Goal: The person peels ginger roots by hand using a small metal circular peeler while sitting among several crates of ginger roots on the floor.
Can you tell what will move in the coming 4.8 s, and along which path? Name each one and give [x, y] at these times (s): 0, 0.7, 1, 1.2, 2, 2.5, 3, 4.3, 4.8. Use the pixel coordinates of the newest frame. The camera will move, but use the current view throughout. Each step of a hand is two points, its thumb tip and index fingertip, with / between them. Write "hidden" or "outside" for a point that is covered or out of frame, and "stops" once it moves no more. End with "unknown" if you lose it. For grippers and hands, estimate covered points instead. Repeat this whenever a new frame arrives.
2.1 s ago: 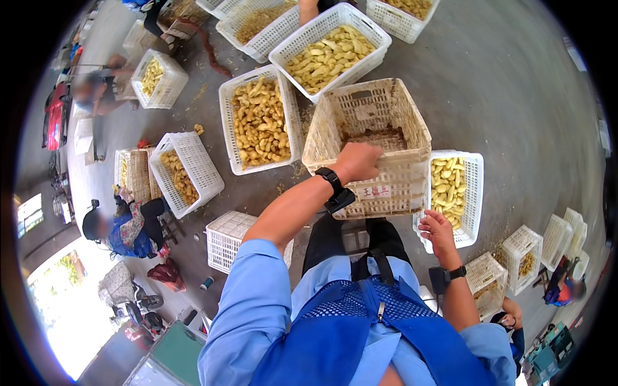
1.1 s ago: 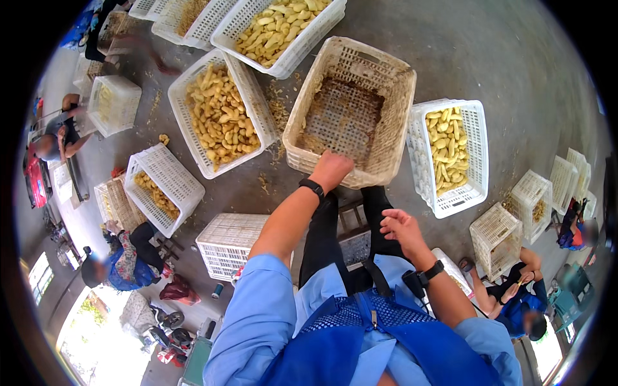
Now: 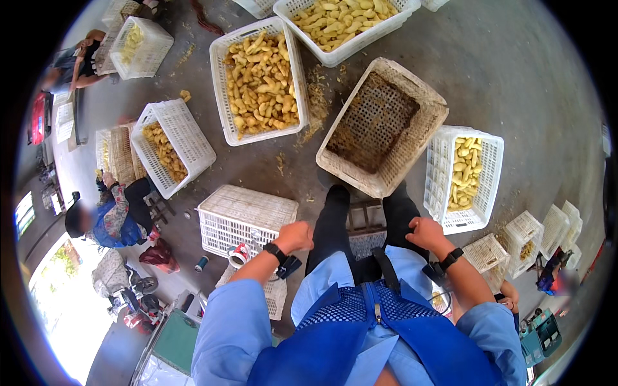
small wooden folding stool: [367, 232] [367, 232] [367, 232] [367, 232] [361, 238] [364, 237] [367, 213] hidden hidden
left hand: [309, 245]/[307, 243] [341, 297]/[336, 295] [329, 288]/[329, 284] [331, 241]/[331, 242] [370, 238]/[372, 232] [370, 237]/[371, 239] [367, 213]/[365, 212] [365, 180]/[365, 178] [251, 231]/[246, 232]
right hand: [409, 237]/[413, 228] [439, 251]/[437, 247] [425, 269]/[423, 268] [395, 239]/[392, 235] [385, 144]/[383, 140] [393, 122]/[389, 119] [399, 138]/[397, 131] [405, 184]/[402, 175] [390, 179]/[386, 170]

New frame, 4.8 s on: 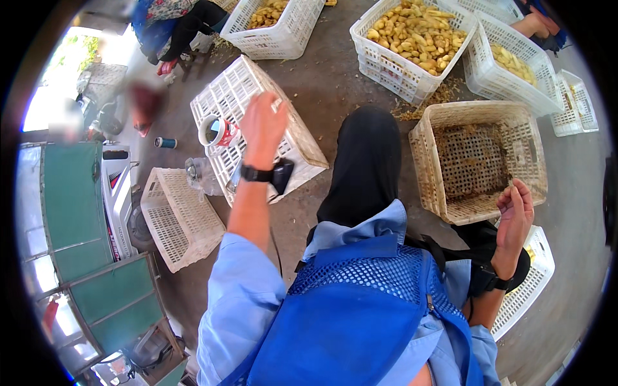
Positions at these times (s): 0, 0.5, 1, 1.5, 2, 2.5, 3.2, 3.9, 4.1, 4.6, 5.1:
round metal peeler: [271, 123] [271, 123] [268, 124] [266, 128] [276, 110] [368, 35] [422, 48] [385, 43] [385, 41] [391, 41] [505, 96]
left hand: [283, 104]/[275, 99] [280, 126]/[267, 117] [270, 125]/[261, 120] [270, 127]/[261, 127] [274, 106]/[270, 110] [364, 33]/[360, 36] [423, 50]/[417, 51] [385, 42]/[376, 42] [384, 39]/[377, 41] [389, 38]/[384, 42] [490, 98]/[492, 106]
right hand: [515, 189]/[514, 178] [508, 177]/[506, 167] [503, 177]/[501, 169] [508, 180]/[506, 173] [511, 170]/[508, 164] [504, 167]/[503, 162] [501, 179]/[500, 173] [498, 185]/[497, 178] [495, 183]/[494, 176] [491, 181]/[491, 172] [496, 162]/[492, 154]

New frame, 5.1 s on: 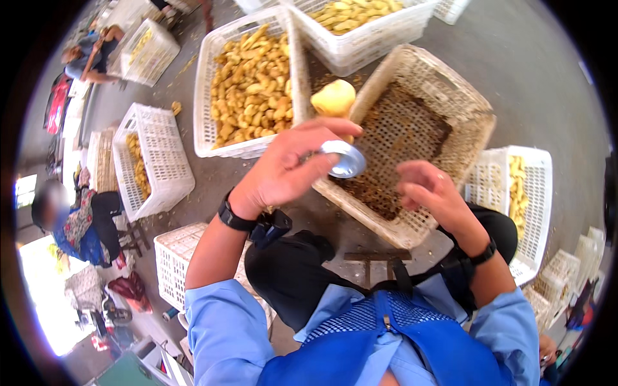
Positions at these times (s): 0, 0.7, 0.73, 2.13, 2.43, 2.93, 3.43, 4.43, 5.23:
round metal peeler: [343, 159] [483, 310] [490, 314] [383, 143] [387, 153] [366, 140] [405, 152] [375, 143] [387, 135]
knobby ginger root: [333, 102] [512, 234] [520, 238] [426, 169] [424, 172] [415, 181] [426, 185] [428, 187] [411, 168]
left hand: [335, 159]/[349, 153] [476, 311]/[491, 299] [482, 314]/[499, 301] [385, 146]/[383, 138] [391, 156]/[392, 147] [380, 140]/[379, 138] [403, 150]/[404, 146] [388, 144]/[386, 141] [393, 133]/[395, 129]
right hand: [407, 188]/[399, 173] [511, 227]/[494, 216] [517, 229]/[502, 219] [420, 184]/[418, 159] [419, 189]/[416, 163] [415, 196]/[410, 175] [423, 202]/[414, 181] [429, 197]/[418, 183] [425, 176]/[414, 158]

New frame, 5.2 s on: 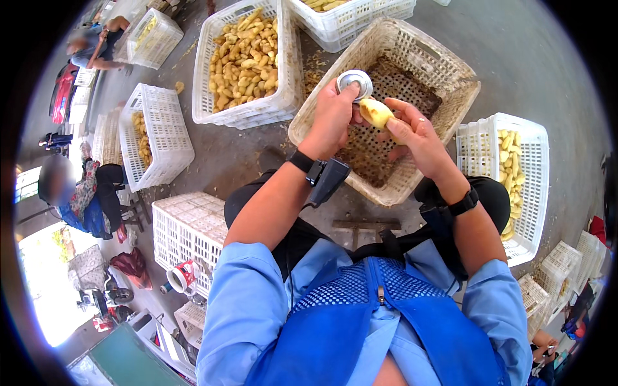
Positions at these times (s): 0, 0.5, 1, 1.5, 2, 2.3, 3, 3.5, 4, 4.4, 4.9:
round metal peeler: [354, 86] [363, 90] [374, 98] [347, 93] [382, 95] [371, 87] [376, 95] [351, 99] [368, 89] [375, 103] [347, 93]
knobby ginger root: [379, 115] [389, 119] [390, 123] [396, 127] [400, 125] [397, 123] [395, 125] [401, 126] [389, 122] [401, 130] [402, 125]
left hand: [359, 83]/[363, 81] [368, 90]/[370, 89] [373, 96]/[376, 94] [357, 91]/[357, 89] [379, 91]/[381, 91] [376, 85]/[377, 86] [376, 93]/[375, 91] [352, 102]/[346, 101] [367, 89]/[370, 87] [374, 101]/[373, 99] [348, 93]/[349, 95]
right hand: [390, 119]/[384, 108] [379, 136]/[376, 111] [382, 137]/[378, 125] [389, 133]/[386, 127] [389, 134]/[387, 125] [390, 135]/[386, 124] [389, 136]/[382, 125] [392, 137]/[386, 128] [387, 141]/[379, 129] [395, 131]/[378, 126] [397, 124]/[377, 120]

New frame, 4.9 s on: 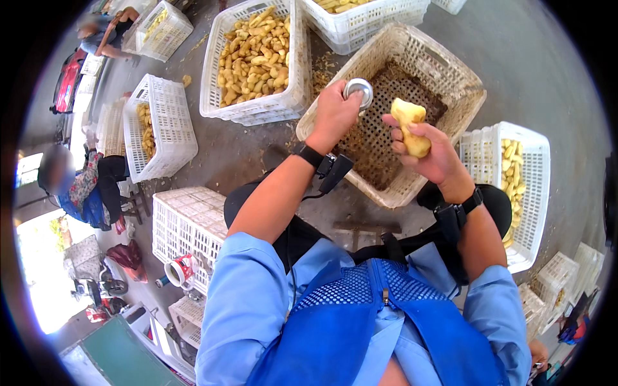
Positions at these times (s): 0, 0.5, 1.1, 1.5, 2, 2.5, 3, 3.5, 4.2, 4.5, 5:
round metal peeler: [358, 94] [389, 107] [371, 91] [390, 105] [358, 89] [370, 87] [392, 113] [340, 82] [367, 92] [394, 112] [373, 100]
knobby ginger root: [411, 127] [408, 137] [407, 126] [413, 129] [404, 129] [400, 128] [404, 139] [411, 134] [413, 132] [411, 138] [409, 142]
left hand: [360, 94]/[360, 95] [386, 105]/[384, 107] [374, 95]/[372, 94] [388, 103]/[386, 101] [371, 90]/[370, 90] [371, 85]/[375, 86] [396, 113]/[393, 111] [352, 84]/[345, 86] [372, 95]/[367, 94] [398, 113]/[395, 110] [400, 125]/[400, 123]
right hand: [407, 126]/[387, 121] [411, 115]/[394, 125] [421, 109]/[397, 119] [420, 111]/[401, 120] [416, 111]/[394, 125] [411, 111]/[390, 123] [409, 114]/[395, 127] [418, 120]/[403, 128] [418, 118]/[405, 127] [414, 120]/[401, 131] [410, 123]/[400, 133]

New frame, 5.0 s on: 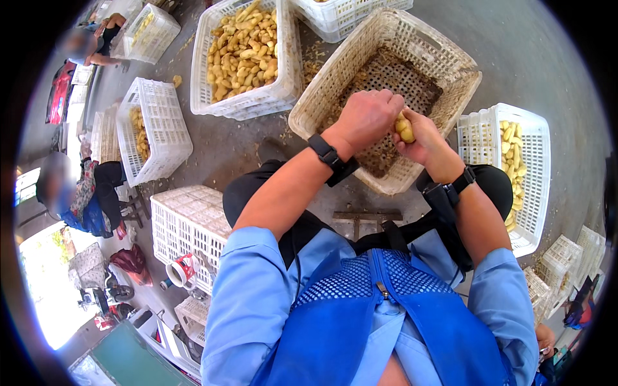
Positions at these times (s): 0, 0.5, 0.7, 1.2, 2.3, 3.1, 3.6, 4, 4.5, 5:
round metal peeler: [363, 86] [343, 77] [355, 75] [375, 87] [372, 93] [350, 84] [352, 90] [346, 86] [367, 94] [360, 91]
knobby ginger root: [404, 126] [400, 122] [403, 123] [390, 131] [400, 115] [386, 125] [388, 125] [388, 117] [394, 123] [397, 124]
left hand: [393, 109]/[392, 107] [349, 77]/[344, 77] [357, 73]/[355, 75] [374, 84]/[373, 88] [367, 90]/[366, 92] [355, 84]/[356, 86] [362, 87]/[360, 89] [352, 86]/[352, 86] [372, 93]/[372, 92] [367, 92]/[367, 89]
right hand: [404, 107]/[394, 118] [404, 107]/[393, 119] [406, 106]/[393, 119] [384, 124]/[377, 128] [407, 113]/[396, 119] [374, 141]/[373, 127] [381, 136]/[379, 113] [378, 129]/[378, 124] [399, 102]/[383, 126] [401, 103]/[384, 123]

